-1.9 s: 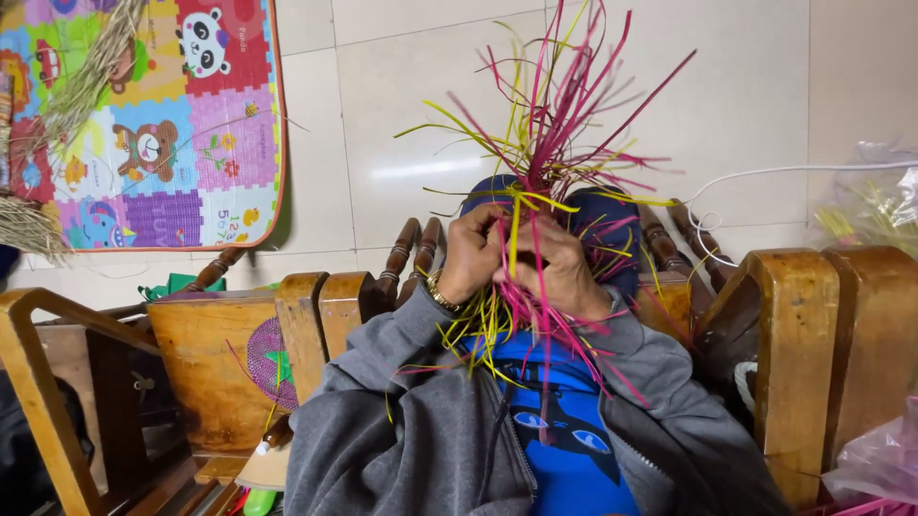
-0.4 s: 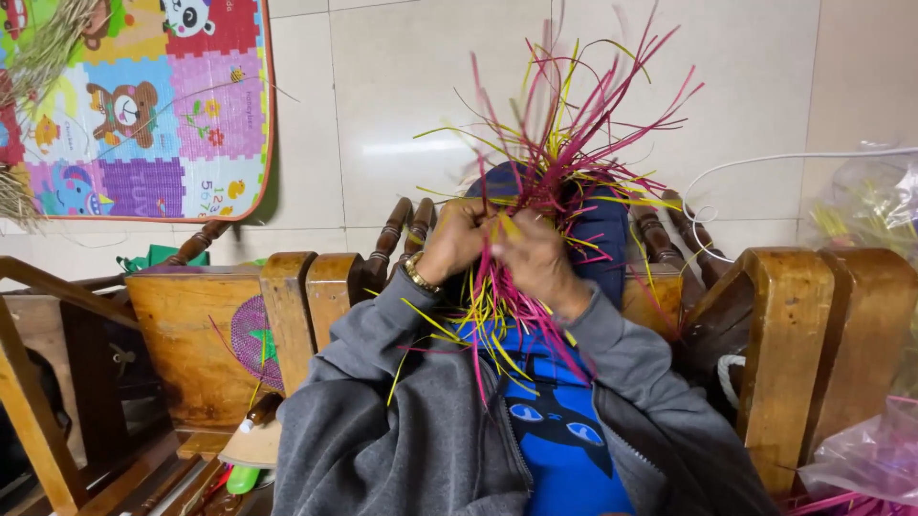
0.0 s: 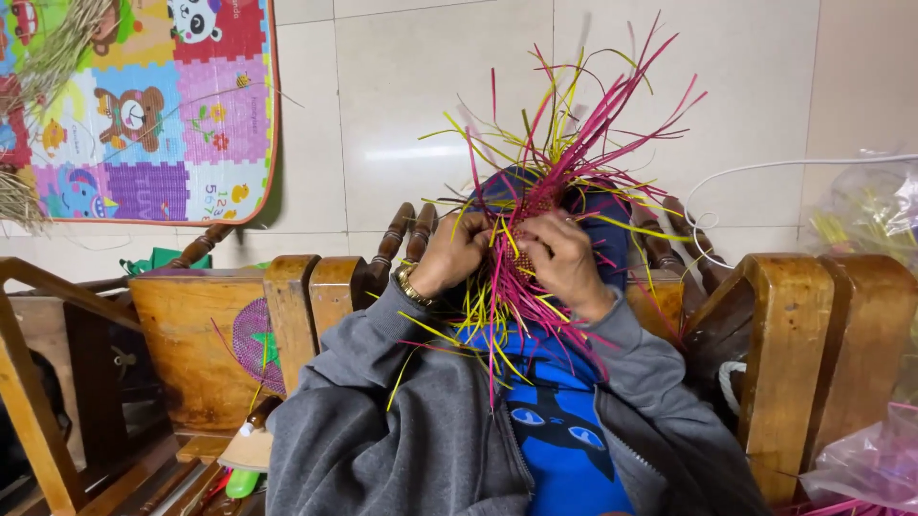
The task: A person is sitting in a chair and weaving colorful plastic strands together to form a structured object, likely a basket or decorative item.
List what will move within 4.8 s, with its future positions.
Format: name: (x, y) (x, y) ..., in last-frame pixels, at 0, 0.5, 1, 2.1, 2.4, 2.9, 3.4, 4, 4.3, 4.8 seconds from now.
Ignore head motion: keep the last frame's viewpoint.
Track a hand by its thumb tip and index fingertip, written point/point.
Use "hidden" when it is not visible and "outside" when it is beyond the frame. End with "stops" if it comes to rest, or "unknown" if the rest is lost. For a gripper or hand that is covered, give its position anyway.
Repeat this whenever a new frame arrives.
pink and yellow woven piece with loose strands: (528, 224) (518, 221) (521, 224) (528, 220) (531, 218) (535, 216) (537, 219) (545, 221) stops
left hand: (490, 234)/(493, 242) (488, 239)/(492, 241) (493, 234)/(499, 239) (498, 227)/(500, 238) (507, 231)/(515, 223) (519, 231)/(513, 237) (515, 226)/(512, 239) (524, 230)/(526, 231) (532, 225)/(527, 227) (523, 232)/(527, 222)
right hand: (517, 240)/(515, 229) (492, 239)/(497, 236) (506, 228)/(505, 229) (519, 231)/(512, 238) (514, 223)/(516, 220) (521, 218)/(516, 220) (517, 248)/(515, 256) (537, 225)/(537, 224) (526, 222)/(528, 222) (534, 230)/(534, 239)

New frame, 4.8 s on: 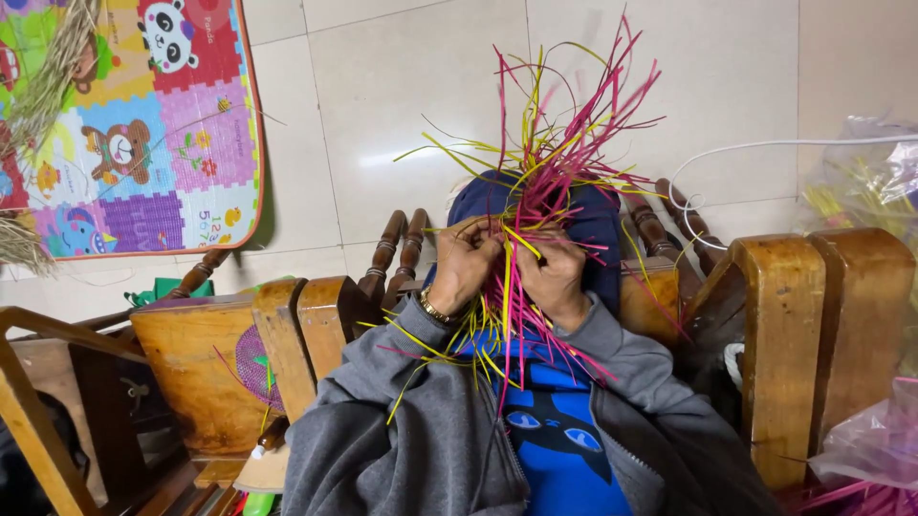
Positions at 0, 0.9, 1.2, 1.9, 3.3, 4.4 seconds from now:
left hand: (506, 237)/(509, 226) (507, 236)/(508, 237) (506, 240)/(508, 231) (511, 241)/(495, 243) stops
right hand: (514, 235)/(515, 245) (509, 234)/(510, 232) (512, 229)/(510, 228) (450, 302)/(440, 307) (501, 225)/(498, 229) (504, 246)/(501, 243)

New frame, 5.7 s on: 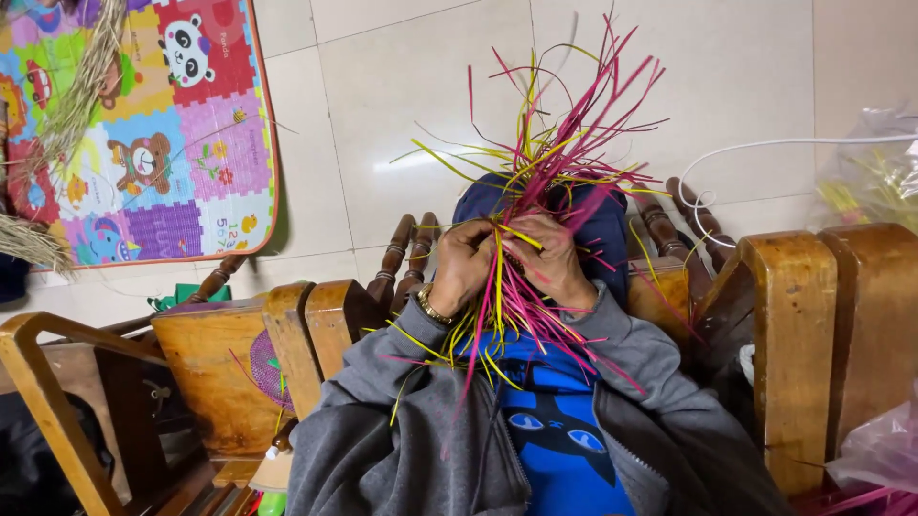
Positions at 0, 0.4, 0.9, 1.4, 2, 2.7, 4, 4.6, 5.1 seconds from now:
left hand: (497, 236)/(502, 231) (509, 229)/(501, 226) (504, 241)/(506, 234) (492, 228)/(498, 229) (491, 229)/(489, 237) (489, 232)/(502, 231) (480, 224)/(485, 233) (479, 236)/(487, 241) (482, 234)/(485, 240)
right hand: (504, 238)/(503, 235) (510, 232)/(506, 224) (506, 238)/(509, 229) (458, 289)/(450, 280) (514, 236)/(513, 230) (504, 222)/(502, 219) (515, 253)/(501, 263) (494, 236)/(480, 223) (491, 244)/(486, 247)

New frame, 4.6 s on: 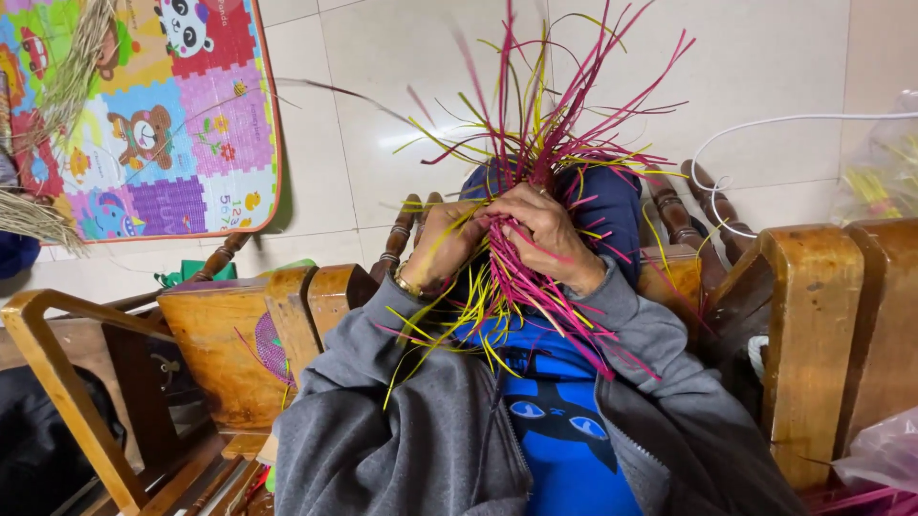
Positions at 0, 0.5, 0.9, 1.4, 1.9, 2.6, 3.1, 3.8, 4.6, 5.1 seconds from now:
left hand: (485, 221)/(494, 227) (488, 219)/(491, 226) (492, 211)/(495, 206) (501, 211)/(504, 218) (506, 208)/(511, 208) (512, 210)/(516, 189) (495, 204)/(489, 209) (498, 215)/(502, 214) (495, 207)/(493, 206) (495, 208)/(496, 212)
right hand: (501, 223)/(486, 209) (497, 232)/(492, 234) (498, 214)/(499, 212) (506, 208)/(499, 211) (504, 233)/(518, 227) (518, 208)/(520, 204) (487, 237)/(484, 229) (497, 206)/(497, 204) (497, 205)/(502, 199) (499, 220)/(497, 223)

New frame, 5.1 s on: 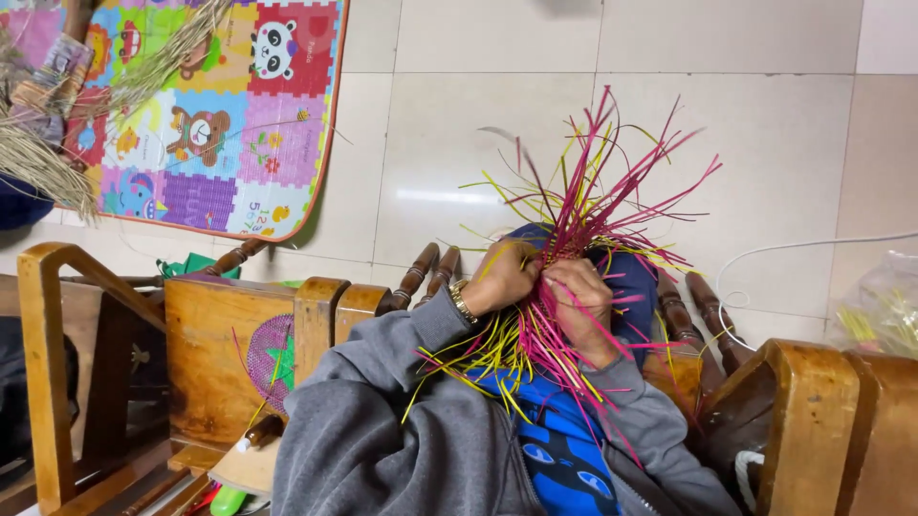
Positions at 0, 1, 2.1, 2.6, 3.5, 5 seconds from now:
pink and yellow woven piece with loose strands: (556, 258) (566, 266) (567, 265) (561, 273) (545, 286) (551, 274)
left hand: (539, 264)/(538, 268) (542, 268)/(545, 263) (554, 263)/(557, 255) (546, 263)/(555, 262) (517, 294)/(509, 305) (502, 288)/(508, 295)
right hand: (545, 274)/(544, 276) (555, 269)/(554, 269) (556, 273)/(557, 274) (518, 314)/(541, 294) (516, 320)/(507, 325) (524, 300)/(527, 287)

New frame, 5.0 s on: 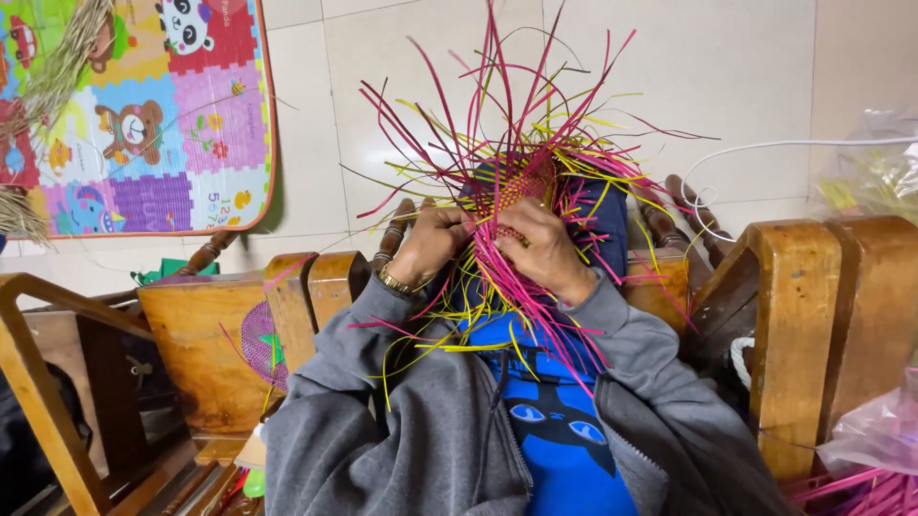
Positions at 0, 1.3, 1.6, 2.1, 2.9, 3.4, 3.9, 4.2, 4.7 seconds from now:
left hand: (472, 229)/(480, 235) (475, 223)/(477, 229) (484, 228)/(484, 226) (476, 222)/(481, 218) (485, 218)/(493, 226) (488, 211)/(497, 207) (491, 210)/(494, 215) (501, 220)/(464, 204) (499, 212)/(500, 211)
right hand: (494, 236)/(494, 222) (491, 240)/(483, 243) (499, 216)/(492, 214) (484, 223)/(487, 222) (506, 227)/(503, 233) (501, 211)/(497, 215) (507, 243)/(498, 258) (507, 217)/(494, 210) (500, 213)/(492, 215)

